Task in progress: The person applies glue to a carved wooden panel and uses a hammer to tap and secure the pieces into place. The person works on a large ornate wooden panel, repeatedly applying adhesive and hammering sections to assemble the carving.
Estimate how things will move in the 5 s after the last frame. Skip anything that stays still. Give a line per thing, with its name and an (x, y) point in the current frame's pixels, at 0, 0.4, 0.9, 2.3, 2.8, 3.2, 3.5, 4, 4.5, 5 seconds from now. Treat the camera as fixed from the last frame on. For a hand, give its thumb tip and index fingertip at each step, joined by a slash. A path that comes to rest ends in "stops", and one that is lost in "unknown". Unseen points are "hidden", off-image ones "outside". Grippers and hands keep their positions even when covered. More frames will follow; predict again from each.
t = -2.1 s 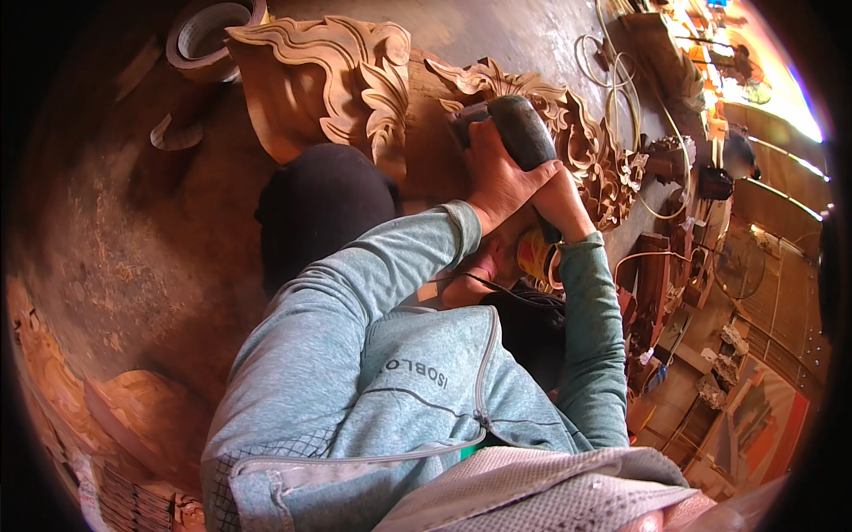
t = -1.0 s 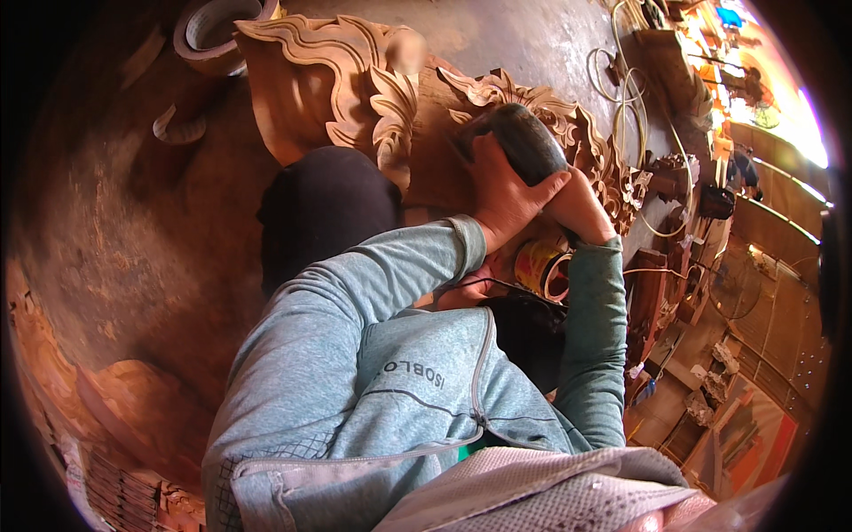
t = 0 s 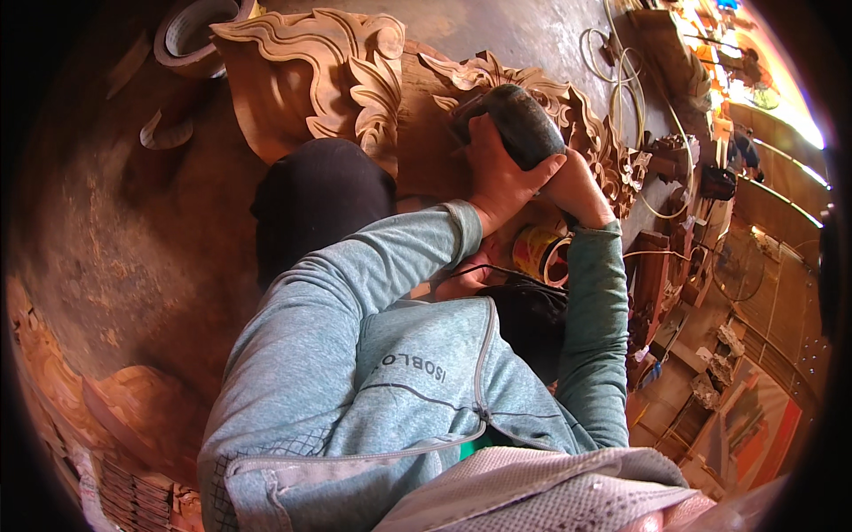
dark handheld electric sander: (519, 125) (542, 125) (549, 126) (530, 130) (496, 114) (494, 166) (496, 218) (515, 274) (503, 283) (497, 282)
left hand: (558, 161)/(507, 122) (570, 165)/(536, 116) (577, 164)/(543, 120) (568, 172)/(519, 123) (535, 146)/(492, 104) (519, 174)/(497, 142) (521, 250)/(505, 207) (537, 290)/(527, 258) (524, 299)/(511, 266) (523, 291)/(511, 270)
right hand: (525, 171)/(526, 152) (538, 168)/(545, 154) (543, 167)/(551, 157) (532, 176)/(538, 175) (496, 163)/(501, 160) (463, 214)/(471, 195) (443, 246)/(466, 219) (471, 287)/(488, 271) (452, 305)/(465, 284) (444, 297)/(473, 269)

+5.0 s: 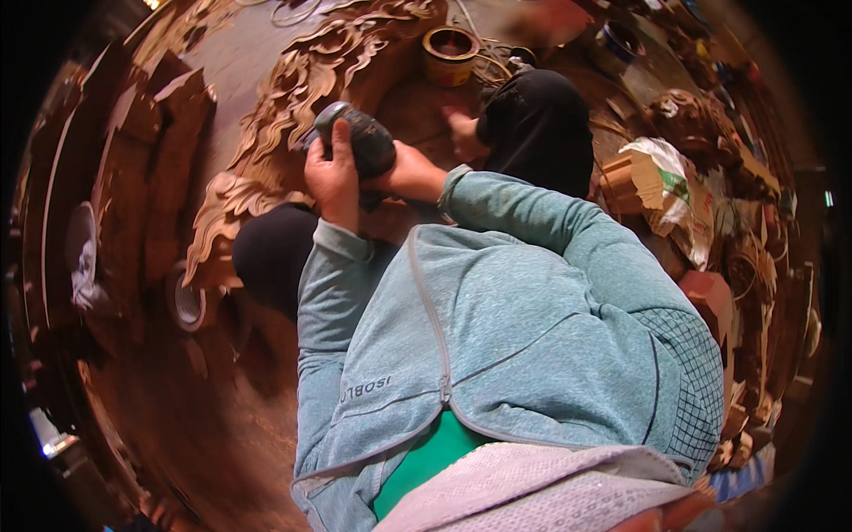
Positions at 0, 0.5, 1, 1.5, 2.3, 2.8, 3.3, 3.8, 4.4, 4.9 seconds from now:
dark handheld electric sander: (355, 138) (362, 118) (337, 43) (332, 58) (255, 37) (261, 52) (256, 59) stops
left hand: (338, 122)/(346, 125) (311, 133)/(301, 122) (335, 317)/(344, 307) (351, 258)/(360, 255) (376, 254)/(383, 253) (296, 285)/(300, 287) (232, 199)/(205, 223) (244, 203)/(225, 229) stops
right hand: (359, 187)/(361, 154) (376, 155)/(375, 131) (354, 48)/(358, 48) (345, 56)/(354, 56) (266, 43)/(271, 41) (270, 63)/(274, 57) stops

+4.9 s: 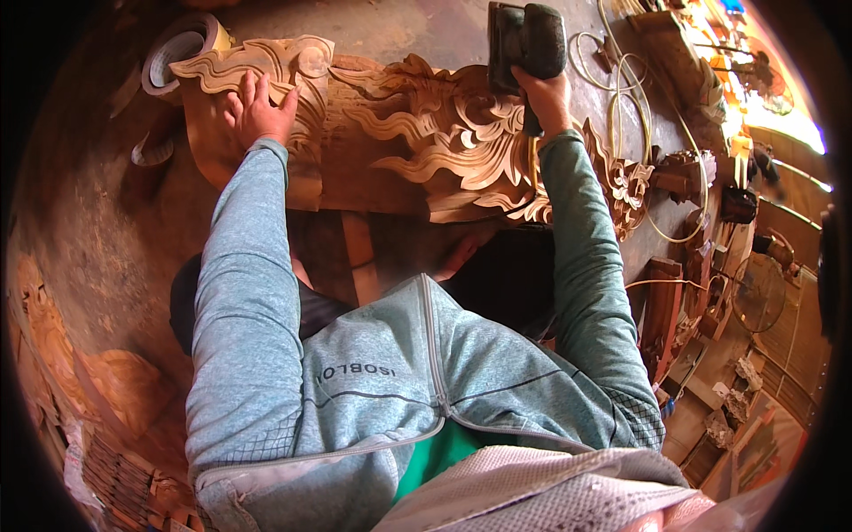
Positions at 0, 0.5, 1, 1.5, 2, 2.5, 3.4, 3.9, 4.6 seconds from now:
dark handheld electric sander: (530, 45) (504, 43) (524, 55) (526, 45) (521, 44) (499, 42) (507, 41) (516, 43) (523, 48)
right hand: (513, 68)/(521, 71) (495, 71)/(508, 61) (510, 83)/(521, 82) (505, 74)/(516, 70) (506, 69)/(515, 70) (494, 71)/(502, 72) (495, 71)/(502, 70) (502, 70)/(511, 68) (509, 77)/(519, 80)

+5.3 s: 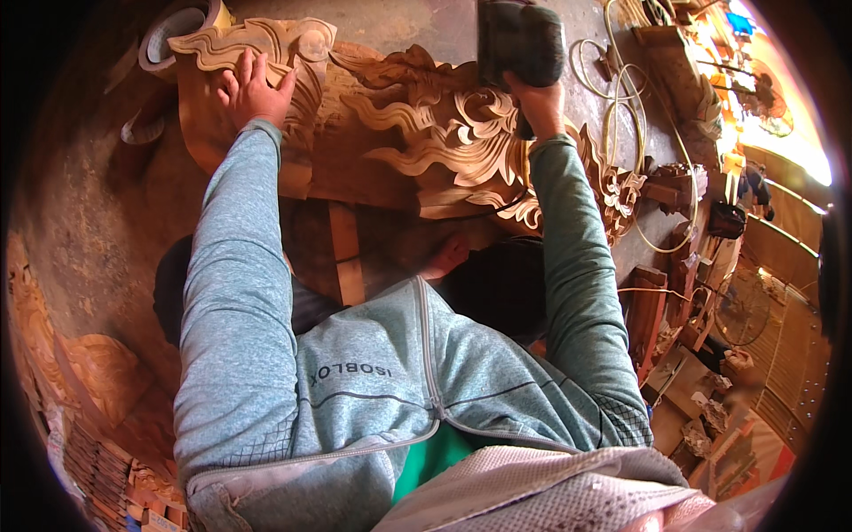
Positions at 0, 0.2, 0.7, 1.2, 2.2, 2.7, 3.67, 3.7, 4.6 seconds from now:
dark handheld electric sander: (522, 44) (528, 49) (527, 50) (480, 42) (473, 38) (487, 42) (469, 32) (470, 28) (466, 22)
right hand: (505, 69)/(513, 70) (514, 80)/(524, 77) (512, 79)/(522, 80) (471, 81)/(481, 64) (460, 71)/(472, 64) (476, 75)/(483, 74) (458, 61)/(468, 65) (456, 60)/(467, 64) (448, 59)/(465, 47)

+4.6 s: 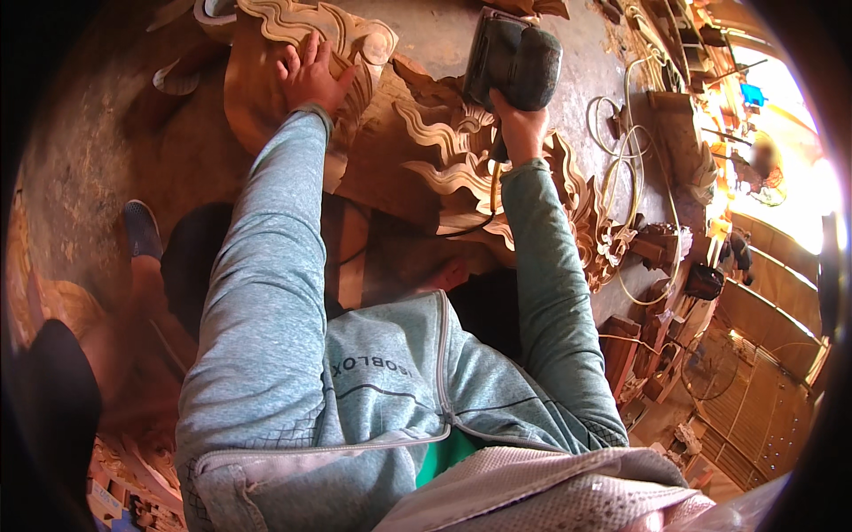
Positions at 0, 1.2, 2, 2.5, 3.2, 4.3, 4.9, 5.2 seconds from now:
dark handheld electric sander: (515, 64) (514, 58) (515, 57) (517, 78) (552, 90) (551, 85) (493, 51) (494, 49)
right hand: (492, 93)/(508, 86) (491, 84)/(500, 87) (494, 80)/(502, 84) (501, 111)/(514, 103) (534, 113)/(542, 110) (533, 109)/(539, 115) (473, 84)/(492, 79) (476, 79)/(501, 71)

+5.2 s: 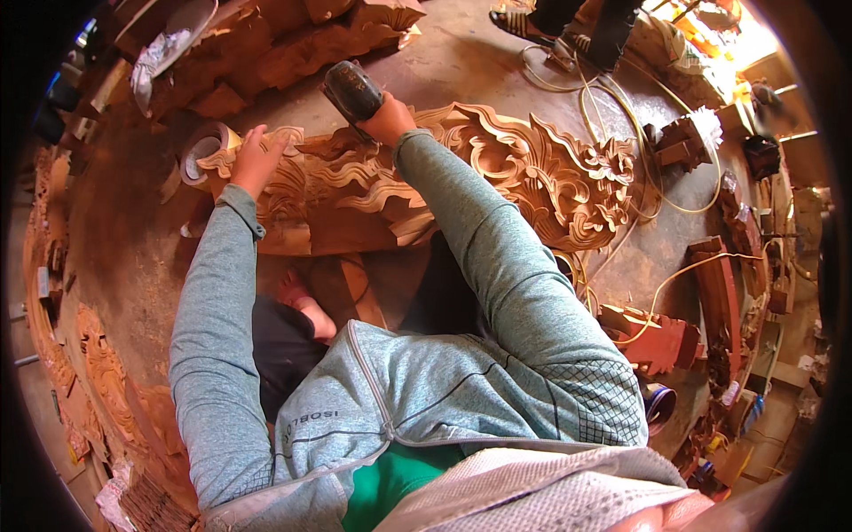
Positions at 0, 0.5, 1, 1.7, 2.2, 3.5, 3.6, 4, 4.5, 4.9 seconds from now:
dark handheld electric sander: (353, 92) (360, 97) (359, 102) (352, 115) (354, 114) (365, 109) (371, 107) (396, 131) (378, 130) (374, 134)
left hand: (283, 138)/(265, 128) (342, 92)/(317, 80) (346, 61)/(341, 66) (336, 75)/(333, 85) (340, 74)/(329, 85) (348, 71)/(338, 80) (356, 73)/(343, 81) (421, 111)/(379, 131) (381, 114)/(371, 135) (373, 122)/(364, 137)
right hand: (356, 121)/(376, 101) (361, 124)/(377, 102) (358, 124)/(369, 98) (351, 141)/(370, 107) (354, 141)/(368, 115) (359, 135)/(376, 106) (370, 136)/(381, 117) (406, 167)/(417, 155) (400, 168)/(415, 152) (401, 169)/(414, 144)

